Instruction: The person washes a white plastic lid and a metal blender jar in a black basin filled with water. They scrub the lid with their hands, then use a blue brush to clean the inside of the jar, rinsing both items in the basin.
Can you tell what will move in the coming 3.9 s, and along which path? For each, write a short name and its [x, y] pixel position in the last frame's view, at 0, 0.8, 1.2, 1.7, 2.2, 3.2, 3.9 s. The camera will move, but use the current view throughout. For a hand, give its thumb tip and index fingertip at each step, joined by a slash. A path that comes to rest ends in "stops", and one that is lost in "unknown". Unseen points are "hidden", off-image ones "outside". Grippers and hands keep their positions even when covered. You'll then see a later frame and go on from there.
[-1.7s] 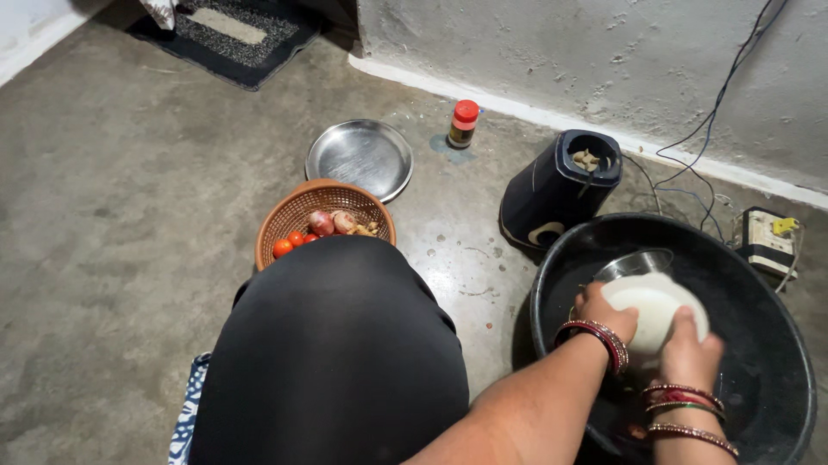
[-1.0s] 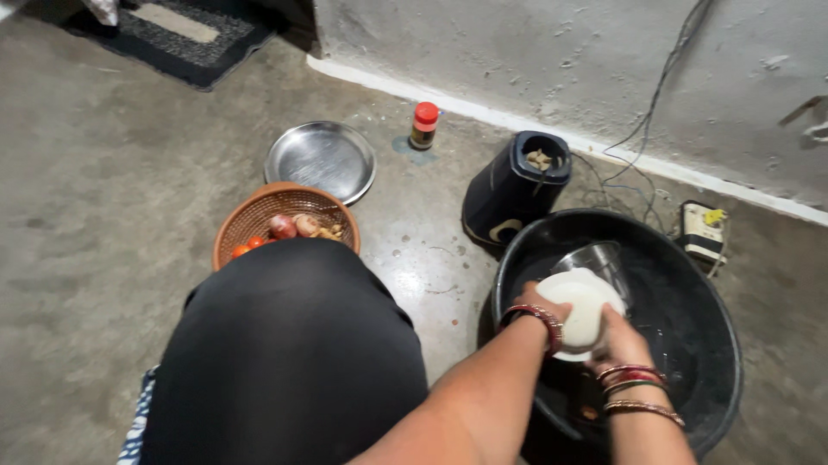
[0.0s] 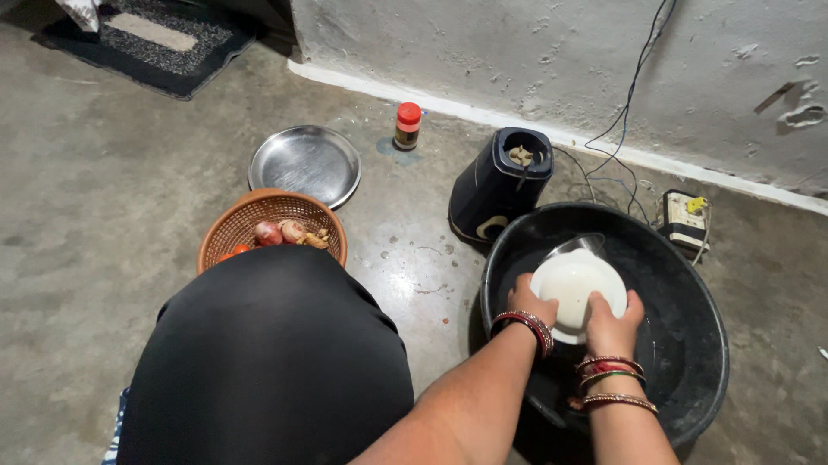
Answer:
white plastic lid: [578, 294] [578, 293] [583, 290] [596, 282] [597, 297] [726, 263] [749, 260]
left hand: [553, 306]/[528, 278] [574, 298]/[527, 267] [587, 291]/[529, 267] [596, 276]/[536, 272] [587, 300]/[544, 275] [723, 265]/[660, 247] [751, 255]/[701, 238]
right hand: [594, 295]/[623, 293] [587, 299]/[630, 292] [593, 299]/[635, 292] [607, 291]/[653, 279] [599, 315]/[646, 305] [722, 278]/[775, 269] [733, 267]/[787, 295]

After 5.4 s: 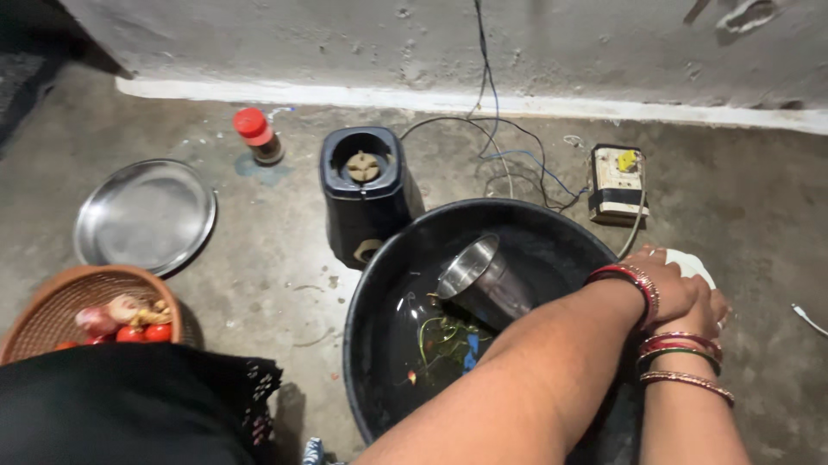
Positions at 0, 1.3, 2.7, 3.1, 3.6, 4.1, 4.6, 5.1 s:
white plastic lid: [682, 274] [657, 318] stops
blue-handled knife: [472, 345] [472, 345] [468, 378] [462, 392] [486, 354] [474, 378] [455, 346] [466, 376]
left hand: [696, 283]/[677, 266] [433, 342]/[437, 319] [474, 351]/[470, 351] [477, 329]/[483, 344] [489, 350]/[491, 366] [466, 331]/[468, 341] [450, 332]/[445, 344] [444, 327]/[442, 348]
right hand: [691, 271]/[702, 284] [485, 343]/[511, 308] [447, 428]/[450, 427] [468, 392]/[460, 401] [492, 345]/[489, 361] [493, 354]/[484, 365] [469, 351]/[472, 370] [475, 357]/[463, 367]

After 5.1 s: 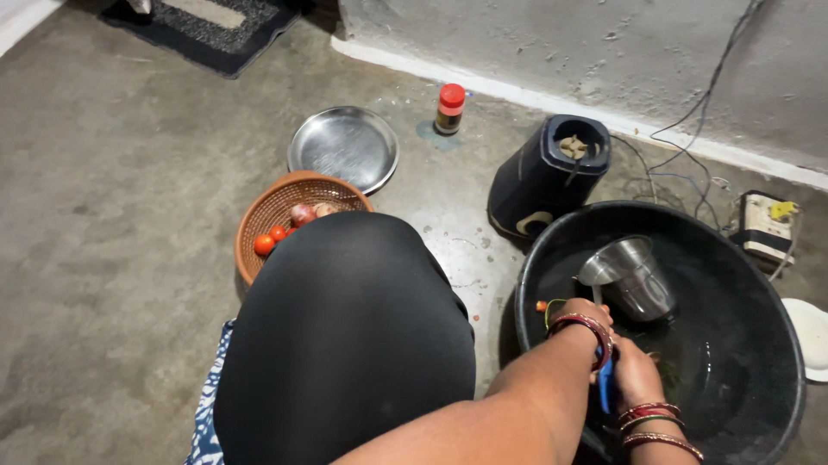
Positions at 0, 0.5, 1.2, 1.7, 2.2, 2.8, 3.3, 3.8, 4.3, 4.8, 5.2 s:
blue-handled knife: [603, 349] [593, 376] [630, 326] [636, 334] [641, 342] [640, 348] [635, 349] [646, 346] [628, 337] [623, 333] [606, 323]
left hand: [611, 296]/[594, 317] [617, 340]/[594, 343] [643, 362]/[627, 359] [648, 373]/[636, 368] [636, 370]/[632, 366] [616, 362]/[617, 359] [617, 370]/[614, 359] [608, 363]/[617, 358] [621, 349]/[604, 352] [603, 348]/[600, 355] [590, 344]/[589, 355]
right hand: [619, 334]/[600, 342] [647, 383]/[637, 374] [640, 324]/[632, 339] [646, 335]/[637, 338] [657, 338]/[649, 342] [649, 339]/[640, 349] [643, 340]/[636, 338] [655, 337]/[650, 337] [637, 325]/[628, 331] [627, 334]/[621, 328] [620, 348]/[612, 340]

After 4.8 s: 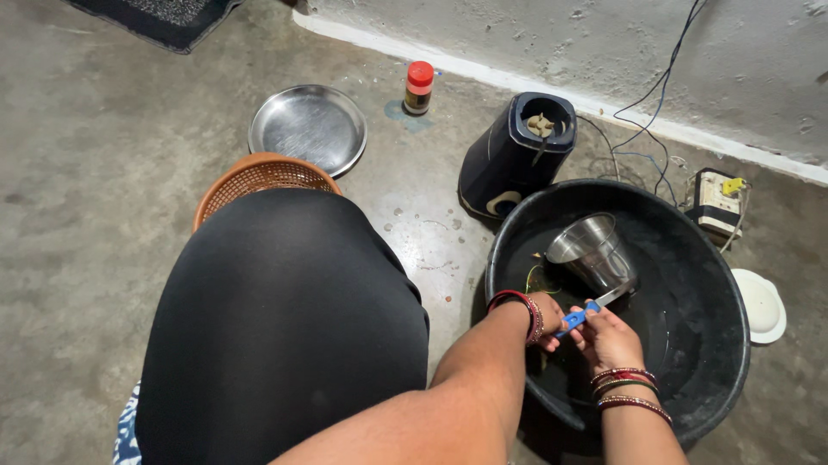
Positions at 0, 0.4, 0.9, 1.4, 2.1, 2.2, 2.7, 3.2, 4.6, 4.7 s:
blue-handled knife: [589, 309] [573, 300] [574, 310] [568, 305] [574, 303] [582, 308] [578, 315] [556, 295] [587, 321] [586, 323]
left hand: [570, 325]/[567, 331] [558, 321]/[558, 332] [550, 342]/[550, 342] [547, 333]/[549, 336] [556, 326]/[562, 332] [560, 326]/[568, 333] [544, 306]/[542, 305] [563, 306]/[564, 311] [584, 313]/[571, 325] [587, 315]/[572, 323]
right hand: [593, 310]/[587, 304] [586, 323]/[579, 316] [585, 336]/[577, 336] [595, 335]/[587, 340] [574, 309]/[571, 319] [575, 310]/[575, 318] [576, 315]/[577, 319] [568, 330]/[565, 327] [604, 310]/[599, 320] [618, 312]/[606, 319]

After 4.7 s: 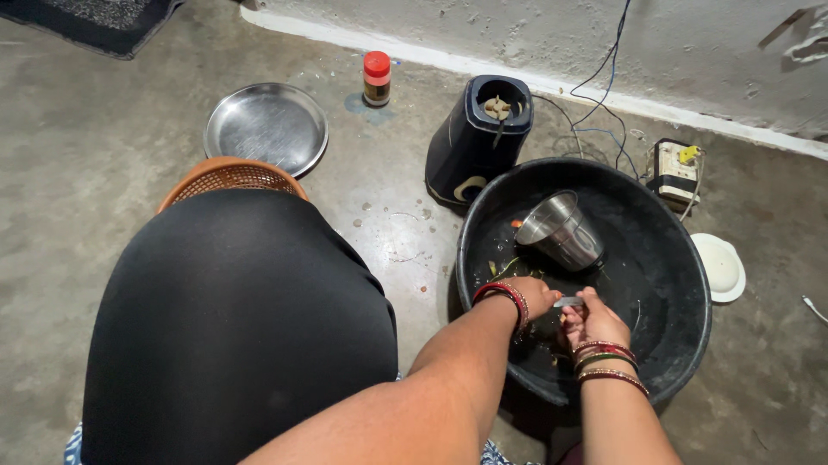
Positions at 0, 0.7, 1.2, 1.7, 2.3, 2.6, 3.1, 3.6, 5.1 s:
blue-handled knife: [559, 302] [554, 301] [556, 302] [557, 305] [550, 305] [539, 296] [530, 308] [521, 319] [510, 333]
left hand: [559, 294]/[546, 303] [551, 305]/[546, 306] [556, 307]/[553, 301] [555, 308]/[552, 305] [549, 313]/[548, 323] [544, 298]/[530, 310] [509, 327]/[506, 316] [524, 294]/[533, 304] [521, 300]/[525, 310]
right hand: [588, 288]/[578, 297] [592, 289]/[582, 279] [595, 293]/[587, 285] [591, 295]/[584, 287] [579, 285]/[569, 286] [572, 304]/[562, 301] [554, 318]/[548, 317] [546, 285]/[535, 300] [564, 316]/[552, 316]

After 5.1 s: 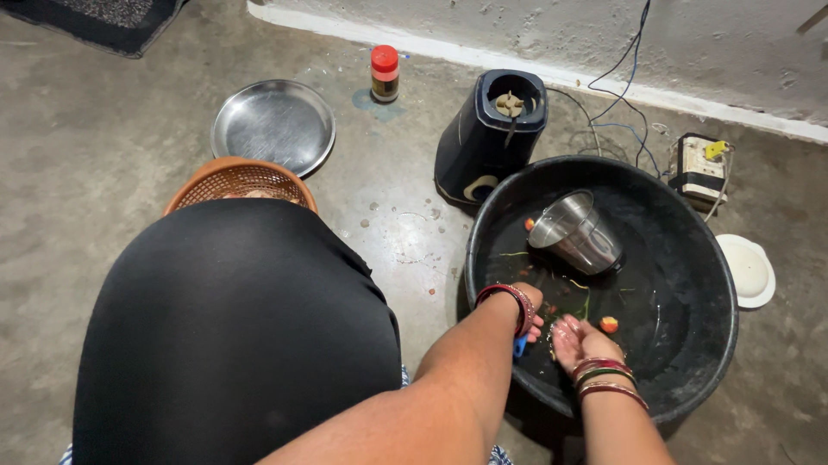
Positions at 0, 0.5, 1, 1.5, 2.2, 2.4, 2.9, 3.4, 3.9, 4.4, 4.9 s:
blue-handled knife: [523, 335] [542, 327] [554, 324] [566, 321] [575, 317] [568, 316] hidden hidden hidden [656, 259] [606, 248]
left hand: [534, 301]/[538, 311] [547, 302]/[555, 309] [564, 308]/[553, 320] [560, 323]/[559, 335] [567, 316]/[552, 327] [570, 310]/[545, 325] [576, 314]/[560, 322] [610, 328]/[596, 329] [600, 319]/[594, 320] [647, 274]/[647, 267] [595, 275]/[597, 258]
right hand: [579, 317]/[566, 318] [574, 296]/[566, 306] [571, 295]/[563, 305] [611, 301]/[592, 300] [615, 302]/[602, 301] [596, 302]/[587, 300] [579, 297]/[574, 297] [623, 300]/[608, 303] [627, 285]/[611, 289] [699, 230]/[672, 236] [655, 243]/[644, 241]

